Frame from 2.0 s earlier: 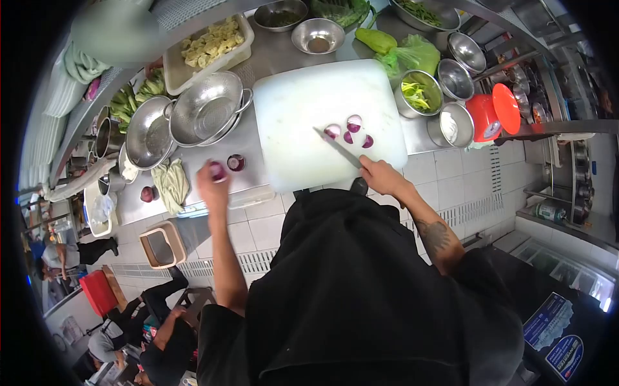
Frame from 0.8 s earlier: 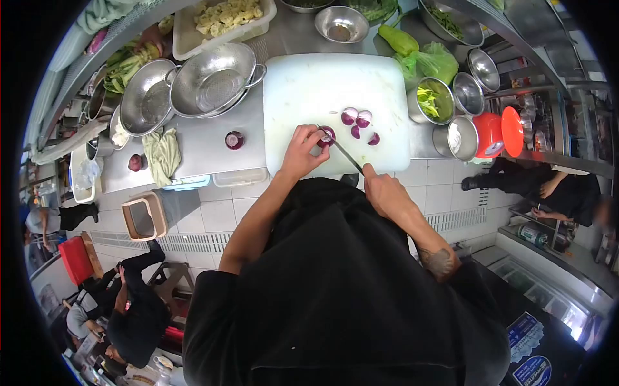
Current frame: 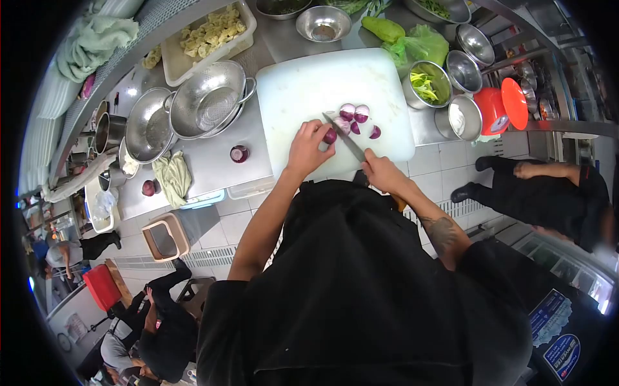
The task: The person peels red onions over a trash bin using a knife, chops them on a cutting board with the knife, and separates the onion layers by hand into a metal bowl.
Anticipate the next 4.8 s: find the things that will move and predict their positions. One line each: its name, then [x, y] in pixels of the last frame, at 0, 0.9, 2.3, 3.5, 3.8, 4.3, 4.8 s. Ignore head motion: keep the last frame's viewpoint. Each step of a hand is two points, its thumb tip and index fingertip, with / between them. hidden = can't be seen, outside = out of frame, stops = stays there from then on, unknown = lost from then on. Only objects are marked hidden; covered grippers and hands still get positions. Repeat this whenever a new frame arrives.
kitchen knife with orange handle: [354, 148] [344, 154] [349, 161] [349, 162] [347, 163] [339, 155] [334, 163]
peeled red onion: [330, 136] [323, 134] [325, 130] [316, 142] [318, 141] [319, 139] [322, 138]
left hand: [334, 144]/[329, 128] [323, 145]/[322, 132] [317, 136]/[310, 124] [318, 150]/[317, 138] [317, 151]/[318, 137] [311, 154]/[308, 144] [310, 153]/[307, 143]
right hand: [364, 166]/[368, 160] [361, 174]/[362, 167] [367, 179]/[370, 171] [366, 179]/[369, 174] [364, 182]/[368, 177] [356, 183]/[357, 173] [351, 187]/[352, 180]

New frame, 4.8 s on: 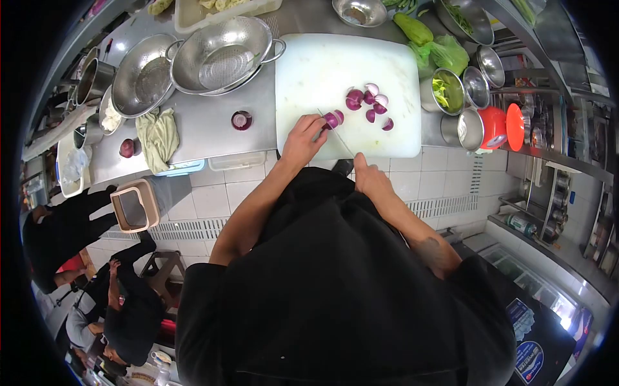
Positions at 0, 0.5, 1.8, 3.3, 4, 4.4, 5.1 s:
kitchen knife with orange handle: [346, 148] [352, 139] [396, 151] [361, 146] [366, 138] [360, 149] [355, 147]
peeled red onion: [241, 120] [241, 120] [241, 120] [333, 121] [332, 127] stops
left hand: [325, 132]/[325, 122] [295, 136]/[293, 125] [287, 113]/[284, 94] [333, 134]/[332, 121] [334, 136]/[339, 116] [327, 136]/[329, 122] [326, 134]/[332, 122]
right hand: [361, 175]/[362, 168] [365, 163]/[370, 159] [408, 171]/[408, 176] [380, 166]/[381, 161] [374, 157]/[379, 153] [374, 169]/[377, 164] [375, 175]/[375, 166]

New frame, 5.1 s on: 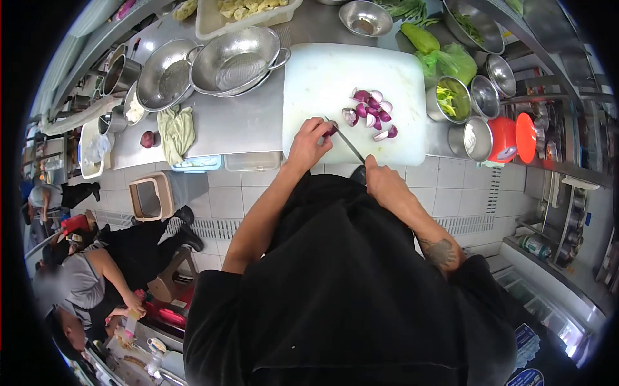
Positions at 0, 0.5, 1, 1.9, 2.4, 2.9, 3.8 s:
kitchen knife with orange handle: [354, 151] [337, 154] [336, 149] [376, 149] [357, 140] [338, 138] [323, 145]
peeled red onion: [329, 129] [329, 129] [329, 127] [350, 122] stops
red onion half: [349, 116] [349, 116] [349, 116] [329, 110] [324, 132] [324, 128] [325, 127]
left hand: [327, 137]/[332, 125] [324, 139]/[323, 132] [325, 139]/[324, 132] [338, 120]/[330, 103] [324, 141]/[323, 127] [325, 136]/[325, 125] [319, 138]/[318, 129]
right hand: [372, 178]/[373, 170] [365, 182]/[368, 174] [361, 175]/[362, 168] [370, 166]/[370, 159] [365, 164]/[369, 157] [365, 169]/[371, 165] [356, 185]/[361, 174]

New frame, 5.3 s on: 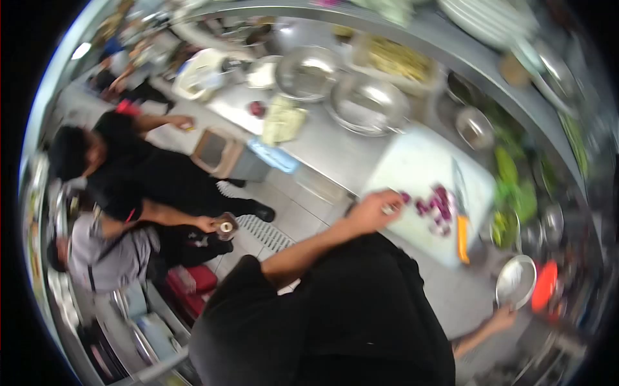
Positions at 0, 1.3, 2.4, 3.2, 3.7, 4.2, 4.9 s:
small metal bowl with white contents: [516, 283] [348, 158] stops
handful of red onion pieces: hidden [437, 187] [400, 169] [358, 159] [351, 148] [357, 158] [358, 159]
left hand: [399, 210]/[402, 204] [362, 165]/[360, 167] [391, 181]/[406, 160] [355, 163]/[362, 147] [347, 147]/[352, 144] [345, 152]/[354, 153] [346, 151]/[353, 150]
right hand: [511, 299]/[511, 298] [434, 194]/[438, 186] [402, 165]/[401, 164] [364, 142]/[359, 167] [355, 156]/[358, 148] [354, 161]/[355, 157] [354, 162]/[358, 154]

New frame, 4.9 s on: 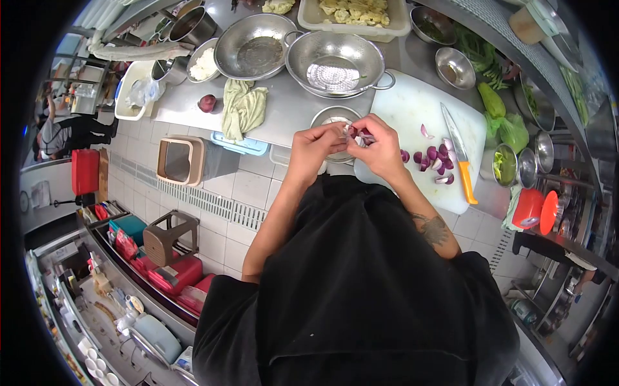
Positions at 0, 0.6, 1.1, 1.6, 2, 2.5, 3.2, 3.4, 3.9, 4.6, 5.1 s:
handful of red onion pieces: [355, 135] [351, 136] [354, 135] [352, 132] [346, 136] [348, 123] [346, 131] [349, 130] [348, 133] stops
left hand: [338, 130]/[345, 125] [341, 135]/[342, 124] [339, 133]/[342, 122] [340, 131]/[342, 121] [336, 132]/[338, 121] [343, 132]/[344, 122] [331, 128]/[342, 131] [341, 136]/[344, 130] [342, 143]/[342, 135] [342, 139]/[340, 134] [337, 138]/[345, 137]

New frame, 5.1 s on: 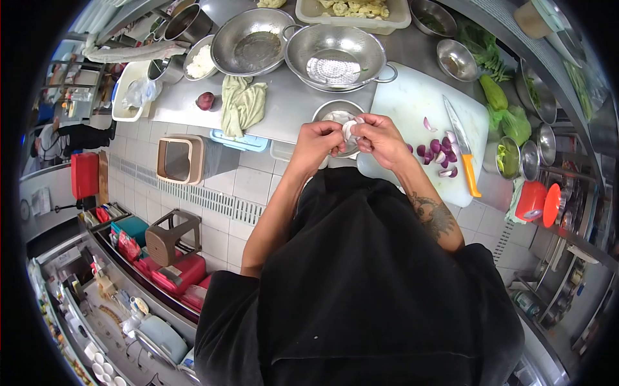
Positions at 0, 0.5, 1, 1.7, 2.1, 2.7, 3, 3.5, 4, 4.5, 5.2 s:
handful of red onion pieces: [350, 130] [346, 120] [345, 123] [371, 114] [357, 125] [370, 129] [369, 133] [382, 131] [379, 147] [359, 120] [357, 132]
left hand: [340, 133]/[348, 131] [336, 128]/[340, 125] [337, 131]/[342, 135] [314, 124]/[318, 119] [348, 132]/[349, 119] [339, 133]/[341, 129] [336, 132]/[339, 127] [328, 126]/[330, 119] [170, 152]/[177, 148] [345, 129]/[346, 115] [348, 131]/[352, 119]
right hand: [351, 127]/[349, 127] [344, 130]/[343, 126] [344, 134]/[344, 129] [362, 117]/[361, 114] [359, 129]/[352, 121] [358, 136]/[352, 123] [355, 139]/[355, 130] [374, 135]/[378, 126] [381, 149]/[371, 138] [361, 128]/[364, 109] [363, 135]/[366, 130]

